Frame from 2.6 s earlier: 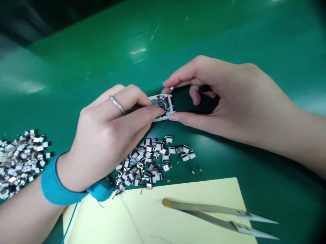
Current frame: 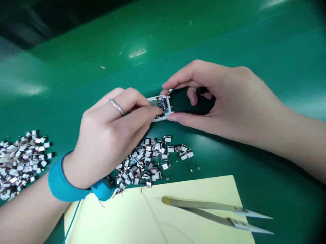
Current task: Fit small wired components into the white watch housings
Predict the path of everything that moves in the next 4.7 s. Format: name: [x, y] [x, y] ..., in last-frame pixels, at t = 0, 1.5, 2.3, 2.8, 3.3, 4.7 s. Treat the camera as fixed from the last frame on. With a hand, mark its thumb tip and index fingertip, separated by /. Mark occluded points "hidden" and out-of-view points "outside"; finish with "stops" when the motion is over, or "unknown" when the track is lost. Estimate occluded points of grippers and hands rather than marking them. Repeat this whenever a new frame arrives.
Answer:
white watch housing: [158, 108] [159, 109] [159, 109] [158, 109] [157, 109] [140, 130]
left hand: [154, 116]/[161, 114] [153, 117]/[159, 113] [143, 113]/[152, 116] [149, 115]/[150, 120] [149, 118]/[152, 118] [137, 135]/[156, 87]
right hand: [173, 116]/[168, 93] [200, 83]/[178, 69] [164, 107]/[168, 103] [162, 105]/[164, 108] [161, 110]/[163, 111] [153, 126]/[157, 121]

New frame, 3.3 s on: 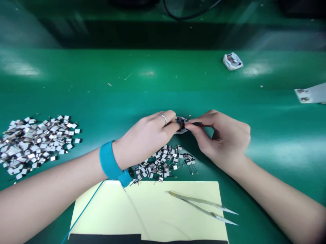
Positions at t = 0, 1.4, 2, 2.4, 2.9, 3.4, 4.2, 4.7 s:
white watch housing: [180, 125] [171, 135] [173, 117] [170, 120] [178, 113] [182, 118] [166, 135] [117, 116]
white watch housing: [233, 62] [233, 62] [233, 62] [233, 62] [233, 62] [233, 62] [233, 62] [195, 59]
left hand: [175, 130]/[174, 130] [164, 139]/[188, 113] [179, 137]/[194, 47] unknown
right hand: [186, 127]/[191, 129] [179, 136]/[181, 133] [189, 105]/[188, 111] [190, 103]/[191, 119] unknown

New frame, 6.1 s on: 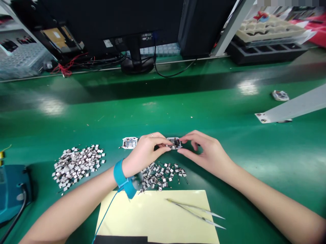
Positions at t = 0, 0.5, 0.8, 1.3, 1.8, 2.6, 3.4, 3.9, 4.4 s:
white watch housing: [174, 143] [176, 143] [178, 141] [184, 141] [184, 142] [183, 142] [173, 141] stops
left hand: [171, 148]/[174, 146] [171, 145]/[174, 144] [175, 146]/[177, 145] [174, 146]/[177, 144] [176, 145]/[178, 145] [178, 145]/[177, 146] [173, 147]/[175, 145] stops
right hand: [180, 148]/[180, 143] [183, 152]/[180, 137] [178, 147]/[175, 136] [180, 147]/[178, 141] [180, 147]/[178, 141] [181, 146]/[178, 137] [181, 145]/[183, 144] [180, 145]/[183, 145] [186, 139]/[191, 140]

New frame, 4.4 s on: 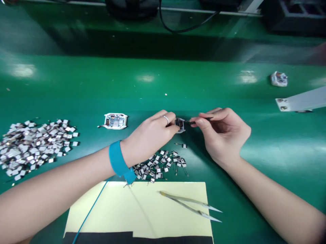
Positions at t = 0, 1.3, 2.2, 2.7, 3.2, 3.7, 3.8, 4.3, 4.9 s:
white watch housing: [177, 125] [180, 125] [180, 125] [179, 125] [180, 125] [178, 126] [179, 125] [170, 132] [172, 129]
thin black pick tool: [201, 120] [201, 119] [202, 121] [200, 123] [195, 124] [191, 128] [194, 126] hidden hidden
left hand: [176, 129]/[178, 130] [179, 129]/[183, 128] [180, 129]/[181, 129] [183, 129]/[179, 133] [177, 130]/[177, 131] [176, 131]/[175, 130] [177, 132]/[176, 131] [161, 131]/[199, 113] [168, 138]/[179, 109]
right hand: [194, 121]/[202, 123] [199, 118]/[205, 121] [199, 118]/[205, 123] [193, 125]/[201, 127] [188, 125]/[194, 129] [182, 129]/[188, 133] [183, 128]/[190, 132] [179, 136]/[181, 136] [178, 130]/[176, 127]

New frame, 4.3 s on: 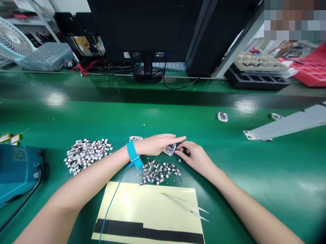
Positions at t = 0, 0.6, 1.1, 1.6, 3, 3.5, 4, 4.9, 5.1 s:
white watch housing: [170, 149] [171, 147] [173, 152] [176, 151] [177, 159] [176, 165] [145, 143] [142, 141] [142, 141]
white watch housing: [222, 117] [222, 117] [222, 117] [222, 117] [222, 117] [222, 117] [203, 117] [182, 149] [181, 151]
left hand: [165, 148]/[186, 139] [169, 153]/[175, 136] [170, 160]/[176, 137] [170, 161]/[175, 137] [175, 172]/[176, 143] [173, 174]/[175, 150] [142, 147]/[147, 139] [164, 164]/[166, 166] [170, 154]/[175, 151]
right hand: [176, 153]/[178, 152] [175, 148]/[174, 147] [179, 149]/[176, 151] [184, 146]/[176, 145] [178, 153]/[180, 155] [178, 159]/[175, 161] [205, 117]/[201, 113] [187, 151]/[185, 152] [188, 151]/[189, 152]

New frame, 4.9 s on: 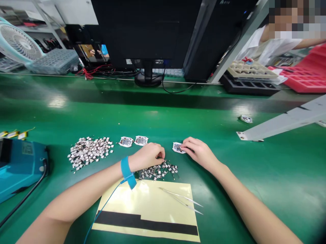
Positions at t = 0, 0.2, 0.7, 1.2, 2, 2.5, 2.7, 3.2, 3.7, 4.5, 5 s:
left hand: [162, 160]/[164, 161] [167, 150]/[172, 148] [180, 151]/[176, 150] [179, 156]/[183, 156] [177, 149]/[180, 149] [178, 148]/[179, 149] stops
right hand: [183, 148]/[182, 150] [184, 148]/[185, 149] [181, 155]/[181, 152] [182, 153]/[181, 154] [179, 153]/[178, 143] [183, 151]/[181, 140] [181, 152]/[180, 142] [182, 152]/[181, 144] stops

